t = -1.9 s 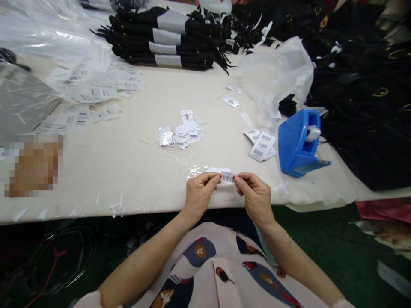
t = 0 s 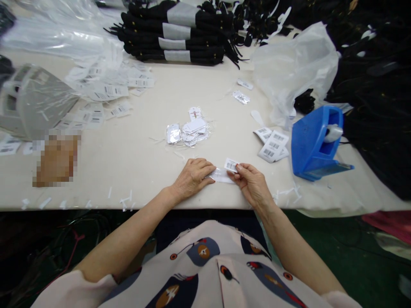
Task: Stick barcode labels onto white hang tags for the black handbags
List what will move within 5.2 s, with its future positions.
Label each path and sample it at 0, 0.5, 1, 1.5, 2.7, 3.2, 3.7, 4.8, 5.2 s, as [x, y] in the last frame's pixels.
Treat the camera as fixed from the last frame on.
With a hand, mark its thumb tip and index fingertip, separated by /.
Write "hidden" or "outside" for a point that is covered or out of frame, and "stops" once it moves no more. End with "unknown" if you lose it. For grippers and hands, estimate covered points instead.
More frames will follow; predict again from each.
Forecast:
white barcode label: [231, 165] [230, 166] [234, 169] [227, 175] [226, 176] [227, 176] hidden [227, 178] [225, 178]
left hand: [215, 180]/[216, 171] [209, 178]/[212, 169] [211, 180]/[217, 180] [212, 180]/[219, 179] [211, 181]/[221, 178] [211, 181]/[222, 178] [211, 182]/[222, 178] [213, 177]/[214, 171] [218, 182]/[218, 176]
right hand: [237, 167]/[241, 169] [237, 167]/[239, 169] [240, 168]/[242, 170] [231, 173]/[234, 177] [230, 173]/[232, 177] [230, 180]/[229, 174] [226, 186]/[226, 173] [234, 177]/[237, 171] [231, 177]/[235, 168]

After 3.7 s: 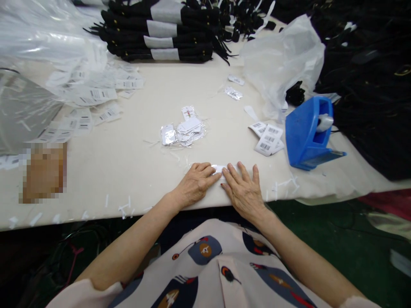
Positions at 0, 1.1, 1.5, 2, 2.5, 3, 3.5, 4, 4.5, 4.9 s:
white barcode label: hidden [225, 175] [224, 176] [226, 177] [228, 177] [226, 178] [228, 174] [230, 171] [242, 162] [241, 152]
white hang tag with clear sleeve: [220, 169] [221, 174] [221, 174] [221, 176] [223, 175] [222, 176] [225, 175] [226, 169] [239, 161] [238, 154]
left hand: [210, 181]/[221, 176] [212, 175]/[212, 170] [217, 180]/[216, 174] [215, 189]/[215, 180] [216, 191]/[216, 180] [223, 186]/[222, 178] [231, 183]/[229, 172] [220, 184]/[219, 172] [209, 174]/[206, 175] [199, 152]/[197, 154]
right hand: [226, 184]/[224, 171] [233, 174]/[235, 167] [230, 174]/[233, 165] [229, 173]/[231, 162] [223, 183]/[226, 161] [228, 178]/[230, 172] [235, 174]/[231, 173] [240, 165]/[240, 168] [246, 159]/[251, 154] [247, 148]/[252, 145]

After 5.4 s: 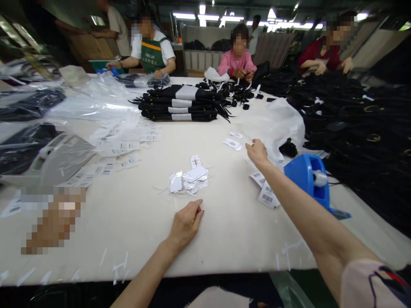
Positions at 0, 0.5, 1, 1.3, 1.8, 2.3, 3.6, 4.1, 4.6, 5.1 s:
white hang tag with clear sleeve: hidden hidden [195, 163] [195, 166] [225, 200] [238, 203] [234, 222] [234, 222] [239, 223] [239, 223]
strip of barcode labels: [268, 195] [268, 195] [268, 195] [268, 195] [268, 195] [268, 195] [268, 195] [273, 191] [272, 189] [256, 210]
left hand: [201, 211]/[204, 202] [197, 178]/[192, 170] [195, 178]/[193, 167] [194, 168]/[190, 168] [227, 210]/[221, 204] [230, 211]/[226, 218] [207, 222]/[201, 226] [219, 228]/[223, 230] [226, 218]/[233, 214] [257, 214]/[249, 217]
right hand: [244, 145]/[247, 143] [227, 207]/[222, 205] [228, 207]/[222, 205] [228, 207]/[223, 206] [235, 200]/[232, 200] [233, 208]/[232, 207] [244, 218]/[245, 223] [269, 196]/[278, 190] [276, 194]/[283, 183] [264, 208]/[274, 194]

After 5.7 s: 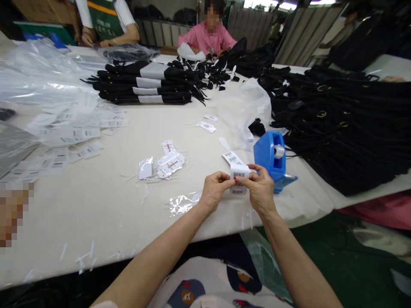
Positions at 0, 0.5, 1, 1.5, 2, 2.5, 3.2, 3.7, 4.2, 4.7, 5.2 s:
strip of barcode labels: [239, 178] [230, 180] [226, 178] [233, 184] [231, 185] [230, 189] [226, 187] [213, 181] [222, 185] [222, 190] [222, 192]
left hand: [237, 181]/[232, 182] [230, 178]/[224, 180] [225, 177]/[218, 178] [232, 185]/[227, 187] [230, 183]/[226, 186] [226, 182]/[223, 188] [225, 184]/[224, 182] [210, 177]/[207, 178] [224, 194]/[222, 189] [223, 196]/[224, 193] [226, 197]/[226, 198]
right hand: [238, 176]/[249, 167] [245, 183]/[247, 172] [266, 209]/[264, 221] [236, 183]/[239, 188] [243, 174]/[240, 175] [239, 175]/[233, 175] unknown

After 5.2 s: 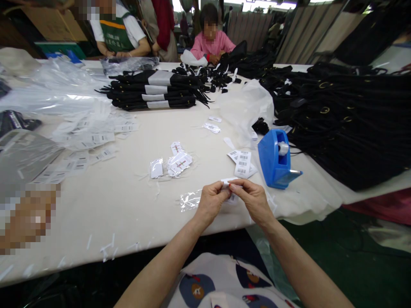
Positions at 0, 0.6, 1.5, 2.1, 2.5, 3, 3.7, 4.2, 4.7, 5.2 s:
strip of barcode labels: [229, 187] [233, 187] [227, 168] stops
white barcode label: hidden [244, 167] [238, 195] [220, 188] [214, 193] [213, 193] [207, 200] [215, 199] [196, 217] [195, 204]
left hand: [233, 191]/[233, 192] [235, 190]/[235, 188] [233, 191]/[228, 198] [213, 191]/[212, 196] [206, 194]/[206, 198] [166, 210]/[165, 221] [117, 246]/[123, 243] [121, 239]/[111, 245] [191, 218]/[194, 217] [190, 211]/[192, 216]
right hand: [232, 187]/[229, 184] [249, 169]/[245, 167] [239, 193]/[249, 183] [232, 186]/[229, 185] [223, 190]/[223, 191] [221, 191]/[222, 192] [211, 199]/[214, 195] [219, 199]/[221, 195] [206, 217]/[206, 218] [205, 207]/[201, 200]

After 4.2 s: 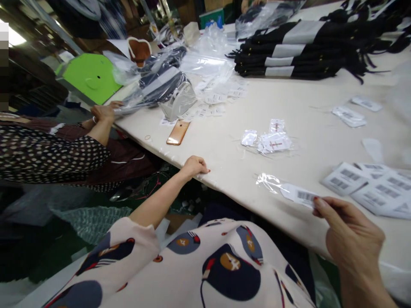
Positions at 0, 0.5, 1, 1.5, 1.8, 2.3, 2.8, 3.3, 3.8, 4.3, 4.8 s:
white barcode label: [306, 197] [278, 196] [283, 185] [286, 188] [318, 191] [301, 192] stops
left hand: [209, 170]/[204, 169] [274, 193]/[277, 194] [273, 187]/[273, 192] [279, 185]/[278, 187] [273, 186]/[279, 182] [280, 196]/[283, 197] [281, 195]/[284, 196] [280, 196]/[292, 192] [278, 196]/[293, 193] [279, 196]/[293, 193] [282, 192]/[292, 186]
right hand: [314, 201]/[318, 199] [288, 204]/[287, 205] [293, 195]/[290, 186] [292, 195]/[292, 196] [324, 195]/[327, 198] [306, 190]/[310, 196] [303, 189]/[308, 195] [303, 190]/[307, 195] [305, 191]/[312, 192] [292, 203]/[296, 188] [308, 203]/[318, 192]

